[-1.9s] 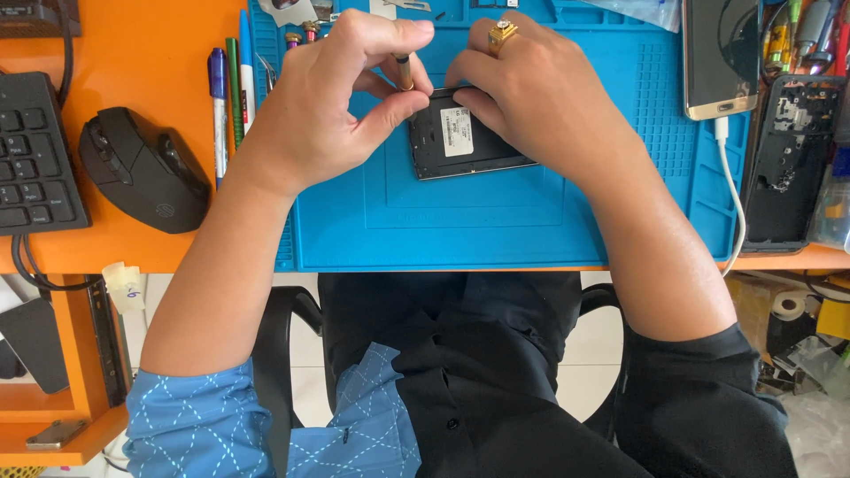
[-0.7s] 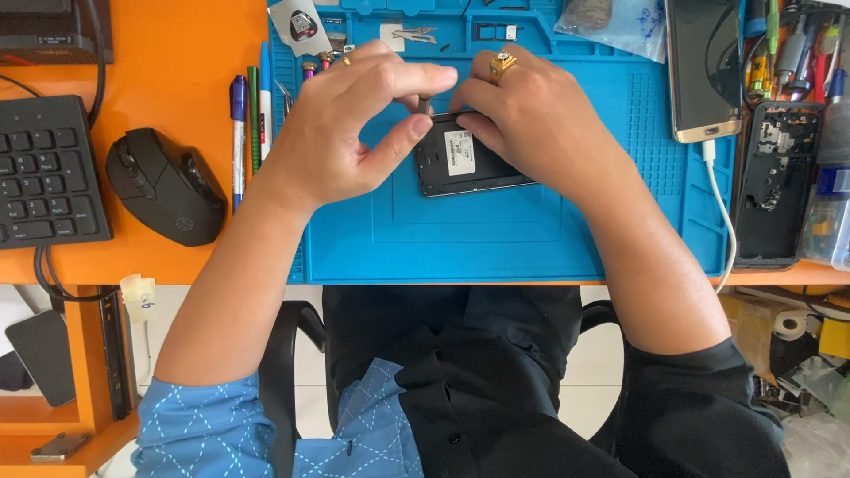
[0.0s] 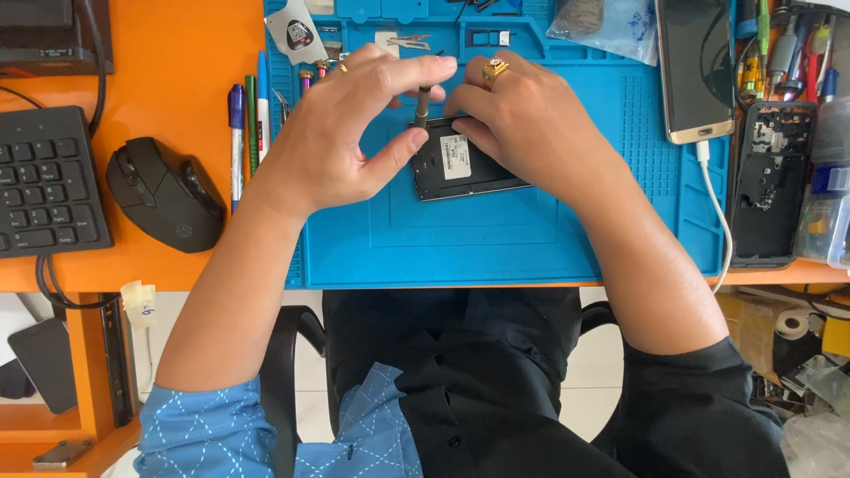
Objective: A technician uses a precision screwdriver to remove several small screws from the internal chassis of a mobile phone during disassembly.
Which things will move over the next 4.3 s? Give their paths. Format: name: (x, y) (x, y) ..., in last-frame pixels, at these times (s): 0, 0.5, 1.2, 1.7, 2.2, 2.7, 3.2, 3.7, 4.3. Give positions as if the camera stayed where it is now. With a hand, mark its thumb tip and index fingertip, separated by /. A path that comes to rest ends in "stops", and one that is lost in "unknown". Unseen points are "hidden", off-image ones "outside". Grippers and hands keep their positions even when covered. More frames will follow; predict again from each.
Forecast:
bronze precision screwdriver: (422, 108) (375, 62) (359, 53) (368, 53) (403, 92) (407, 96) (415, 109) (426, 113) (415, 95)
left hand: (430, 129)/(445, 74) (397, 67)/(385, 47) (383, 59)/(366, 32) (391, 67)/(358, 5) (423, 113)/(411, 56) (428, 116)/(417, 61) (439, 131)/(437, 81) (432, 120)/(456, 78) (426, 116)/(422, 49)
right hand: (461, 123)/(461, 111) (459, 123)/(458, 111) (460, 123)/(459, 111) (440, 188)/(437, 108) (442, 193)/(441, 102) (441, 188)/(440, 98) (440, 188)/(435, 91) (443, 187)/(445, 92) (442, 190)/(444, 98)

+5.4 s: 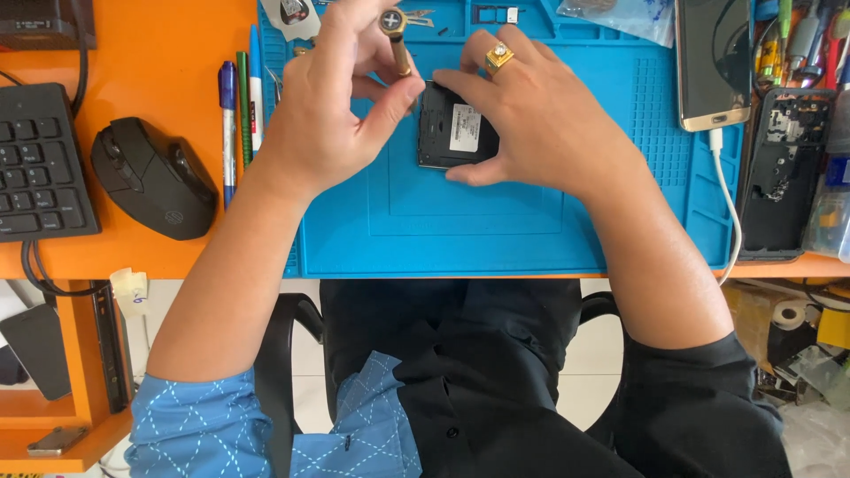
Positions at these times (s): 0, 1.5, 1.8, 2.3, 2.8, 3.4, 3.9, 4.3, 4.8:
bronze precision screwdriver: (402, 60) (432, 115) (428, 113) (429, 111) (423, 107) (428, 121) (434, 117) (435, 113) (424, 73)
left hand: (421, 78)/(403, 2) (442, 143)/(458, 89) (440, 143)/(455, 90) (439, 138)/(455, 82) (437, 135)/(445, 79) (442, 141)/(452, 96) (440, 132)/(464, 90) (439, 123)/(465, 87) (435, 104)/(422, 6)
right hand: (450, 176)/(443, 75) (448, 173)/(461, 99) (447, 173)/(458, 94) (449, 172)/(457, 94) (448, 173)/(457, 88) (447, 169)/(451, 88) (446, 172)/(452, 87) (448, 174)/(465, 97) (449, 176)/(450, 87)

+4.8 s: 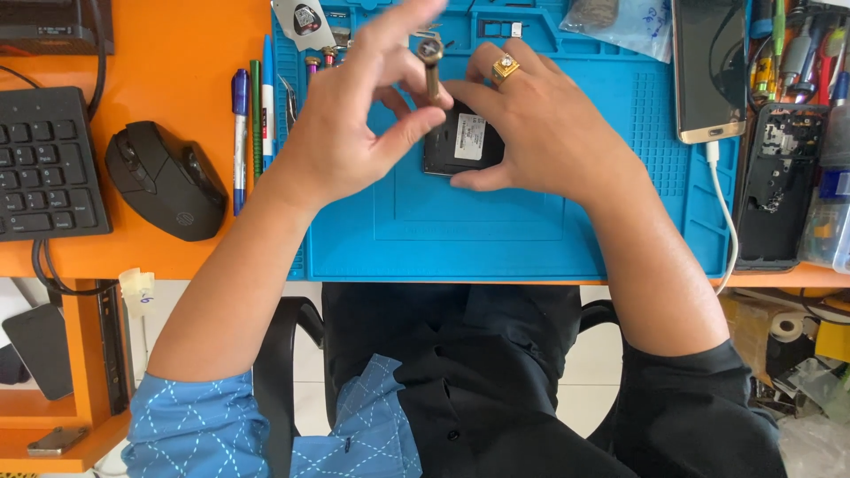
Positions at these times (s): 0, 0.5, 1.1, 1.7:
bronze precision screwdriver: (433, 84) (373, 45) (407, 64) (413, 78)
black phone chassis with white label: (489, 141) (487, 141) (498, 119) (498, 120)
left hand: (442, 113)/(433, 22) (396, 51)/(386, 40) (431, 91)/(407, 21) (437, 101)/(420, 36)
right hand: (454, 184)/(457, 97) (454, 181)/(448, 84) (459, 151)/(470, 59) (459, 153)/(469, 63)

